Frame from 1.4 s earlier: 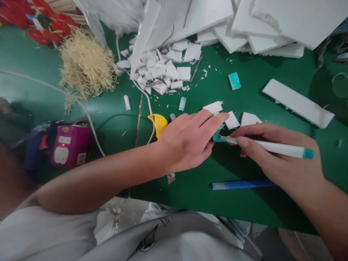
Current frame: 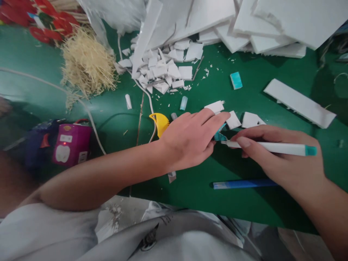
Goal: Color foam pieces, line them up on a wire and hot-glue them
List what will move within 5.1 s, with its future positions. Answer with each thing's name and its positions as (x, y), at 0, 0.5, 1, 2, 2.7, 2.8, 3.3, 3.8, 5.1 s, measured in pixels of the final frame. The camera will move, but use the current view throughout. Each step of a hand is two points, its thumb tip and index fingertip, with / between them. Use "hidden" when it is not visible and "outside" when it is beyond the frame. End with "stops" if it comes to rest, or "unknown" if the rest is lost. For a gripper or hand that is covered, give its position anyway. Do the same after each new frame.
white marker with teal end: (271, 148) (270, 146) (268, 145) (268, 145) (267, 145) (266, 147) (267, 145) (264, 144) (271, 147)
right hand: (237, 134)/(231, 140) (234, 136)/(230, 139) (236, 134)/(230, 137) (233, 135)/(229, 137) (234, 134)/(229, 136) (230, 137)/(227, 139) (232, 136)/(228, 137) (230, 137)/(227, 136) (234, 136)/(230, 136)

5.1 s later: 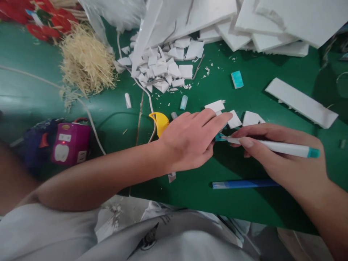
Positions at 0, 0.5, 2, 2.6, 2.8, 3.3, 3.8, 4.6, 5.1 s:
white marker with teal end: (273, 146) (272, 146) (291, 146) (289, 145) (287, 145) (284, 145) (279, 142) (275, 141) (275, 141)
left hand: (209, 136)/(226, 116) (204, 132)/(224, 115) (206, 135)/(223, 113) (215, 141)/(220, 111) (217, 144)/(223, 111) (211, 140)/(225, 112) (208, 138)/(225, 112) (210, 137)/(223, 115) (210, 136)/(224, 113)
right hand: (236, 136)/(231, 136) (237, 136)/(232, 139) (247, 132)/(244, 136) (248, 131)/(244, 136) (245, 131)/(241, 136) (244, 131)/(242, 135) (241, 131)/(238, 132) (239, 129)/(237, 134) (241, 128)/(237, 133)

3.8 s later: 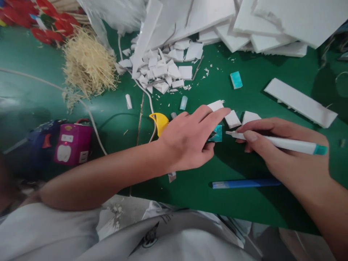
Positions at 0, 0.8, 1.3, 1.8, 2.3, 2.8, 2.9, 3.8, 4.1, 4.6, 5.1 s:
right hand: (240, 131)/(237, 132) (238, 129)/(236, 134) (239, 128)/(236, 132) (241, 129)/(237, 135) (237, 131)/(233, 137) (239, 129)/(236, 133) (235, 133)/(235, 141) (237, 129)/(236, 132) (240, 130)/(237, 136) (236, 130)/(235, 134) (238, 131)/(236, 139)

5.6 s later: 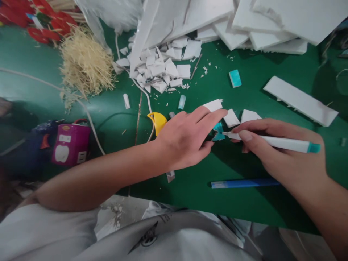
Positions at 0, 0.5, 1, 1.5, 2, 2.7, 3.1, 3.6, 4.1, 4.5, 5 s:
white marker with teal end: (272, 141) (273, 144) (271, 145) (268, 143) (269, 144) (271, 145) (268, 147) (289, 143) (299, 149) (286, 156) (270, 153)
notched teal foam piece: (219, 132) (219, 132) (219, 132) (219, 130) (220, 131) (222, 132) (223, 137) (223, 140) (222, 141) (223, 141) (220, 139)
left hand: (207, 137)/(221, 114) (207, 136)/(221, 114) (207, 135)/(220, 115) (208, 135)/(221, 116) (208, 135)/(220, 115) (203, 135)/(222, 114) (201, 133)/(221, 113) (207, 131)/(230, 116) (209, 133)/(229, 117) (209, 132)/(231, 118) (208, 130)/(228, 114)
right hand: (236, 128)/(234, 134) (235, 131)/(234, 141) (234, 132)/(233, 141) (233, 132)/(232, 139) (234, 133)/(233, 139) (232, 134)/(232, 139) (234, 134)/(231, 141) (253, 126)/(244, 133) (265, 127)/(254, 135) (244, 140)/(239, 146) (235, 140)/(230, 145)

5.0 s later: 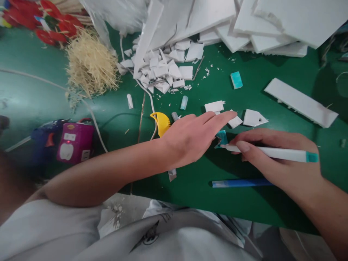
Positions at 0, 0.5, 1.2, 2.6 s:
white marker with teal end: (270, 152) (267, 154) (292, 150) (288, 149)
right hand: (236, 139)/(230, 144) (231, 143)/(231, 152) (252, 134)/(245, 141) (246, 140)/(243, 139)

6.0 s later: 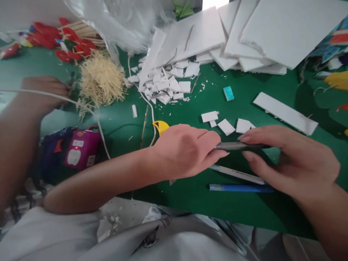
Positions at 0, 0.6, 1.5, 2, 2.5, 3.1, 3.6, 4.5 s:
gray marker: (239, 146) (238, 161) (249, 150) (269, 148) (297, 144) (270, 151) (268, 150) (266, 149)
translucent gray marker cap: hidden hidden (217, 145) (199, 131) (188, 122) stops
left hand: (226, 150)/(207, 148) (237, 165)/(206, 165) (226, 145)/(206, 152) (189, 127)/(189, 125) (209, 149)/(220, 132) (212, 149)/(224, 128) (213, 151)/(227, 124) (211, 147)/(227, 125)
right hand: (241, 152)/(240, 147) (229, 160)/(240, 166) (230, 154)/(242, 151) unknown

